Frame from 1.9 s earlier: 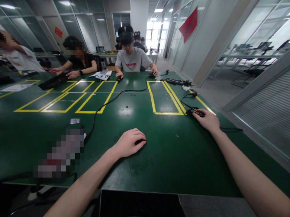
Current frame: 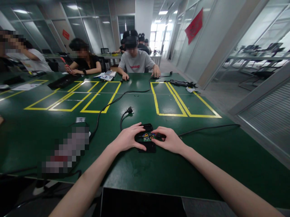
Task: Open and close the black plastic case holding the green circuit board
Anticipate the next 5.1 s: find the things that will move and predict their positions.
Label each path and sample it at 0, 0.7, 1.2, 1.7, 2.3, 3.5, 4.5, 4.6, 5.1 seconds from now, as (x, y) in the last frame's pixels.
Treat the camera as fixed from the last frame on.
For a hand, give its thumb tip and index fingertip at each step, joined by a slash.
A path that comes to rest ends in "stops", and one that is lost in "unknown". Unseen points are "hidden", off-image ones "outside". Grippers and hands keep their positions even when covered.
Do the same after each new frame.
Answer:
green circuit board with power cord: (148, 137) (147, 135) (146, 134) (146, 144) (148, 138) (148, 135) (148, 135) (148, 135) hidden
black plastic case lid: (147, 128) (147, 128) (147, 128) (147, 128) (147, 128) (148, 127) (149, 127) (149, 129) (149, 133)
black plastic case base: (148, 148) (148, 148) (148, 148) (146, 148) (148, 141) (148, 138) (148, 138) (148, 138) (146, 137)
left hand: (146, 151)/(147, 131) (148, 141)/(147, 129) (137, 136)/(138, 136) (136, 147)/(136, 145) (138, 140)/(140, 139) (143, 140)/(145, 129) (143, 139)/(143, 122) (143, 139)/(143, 123) (143, 137)/(142, 133)
right hand: (152, 139)/(150, 135) (151, 136)/(151, 133) (151, 136)/(150, 134) (151, 146)/(149, 143) (157, 139)/(154, 138) (156, 130)/(152, 130) (154, 130)/(151, 124) (154, 129)/(152, 125) (152, 139)/(150, 134)

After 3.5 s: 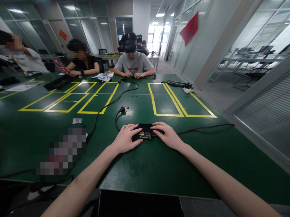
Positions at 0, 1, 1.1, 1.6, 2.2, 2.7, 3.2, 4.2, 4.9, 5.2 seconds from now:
black plastic case lid: (145, 127) (145, 128) (145, 129) (145, 133) (147, 133) (148, 134) (147, 135) (150, 136) (155, 129) (194, 99)
black plastic case base: (145, 139) (145, 139) (145, 139) (143, 137) (145, 136) (146, 137) (145, 139) (149, 139) (155, 132) (193, 102)
left hand: (141, 140)/(142, 129) (141, 140)/(140, 123) (141, 140)/(140, 124) (140, 138)/(140, 134) (143, 137)/(145, 132) (144, 138)/(146, 132) (142, 131)/(144, 135) (145, 140)/(150, 133) (146, 138)/(153, 127) (146, 140)/(150, 137)
right hand: (153, 130)/(149, 130) (151, 130)/(149, 125) (151, 130)/(149, 126) (149, 140)/(148, 135) (147, 138)/(145, 133) (147, 138)/(146, 134) (149, 139)/(145, 138) (149, 136)/(150, 135) (153, 133)/(160, 131) (191, 104)/(198, 107)

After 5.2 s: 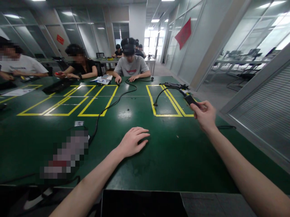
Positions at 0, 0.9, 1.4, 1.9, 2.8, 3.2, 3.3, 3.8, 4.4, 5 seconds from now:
green circuit board with power cord: hidden (198, 116) (199, 114) (199, 117) (151, 141) (150, 143) (150, 143) (152, 144) (151, 141) (148, 136)
black plastic case lid: (191, 100) (199, 111) hidden hidden (147, 131) (147, 131) (147, 131) (147, 133) (151, 128) (151, 128)
black plastic case base: (190, 102) (197, 118) hidden hidden (150, 154) stops
left hand: (147, 140)/(151, 137) (147, 141)/(149, 140) (147, 142)/(149, 142) (147, 142)/(149, 142) (148, 150)/(149, 136) (148, 153)/(143, 143) (149, 153)/(145, 142) (149, 156)/(147, 141) (149, 147)/(149, 139) (142, 135)/(142, 135)
right hand: (189, 105)/(195, 107) (202, 113)/(201, 113) (194, 115)/(197, 112) (192, 117)/(195, 115) (151, 146)/(148, 138) (153, 151)/(146, 139) (152, 151)/(146, 141) (153, 146)/(149, 142) (150, 147)/(147, 140) (152, 140)/(148, 131)

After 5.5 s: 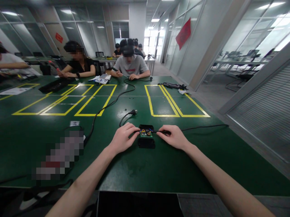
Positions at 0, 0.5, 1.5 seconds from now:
green circuit board with power cord: (146, 133) (146, 144) (145, 137)
left hand: (139, 133)/(141, 132) (139, 143)/(141, 144) (137, 135)/(140, 137)
right hand: (157, 133)/(159, 136) (157, 143)/(159, 146) (154, 136)/(154, 140)

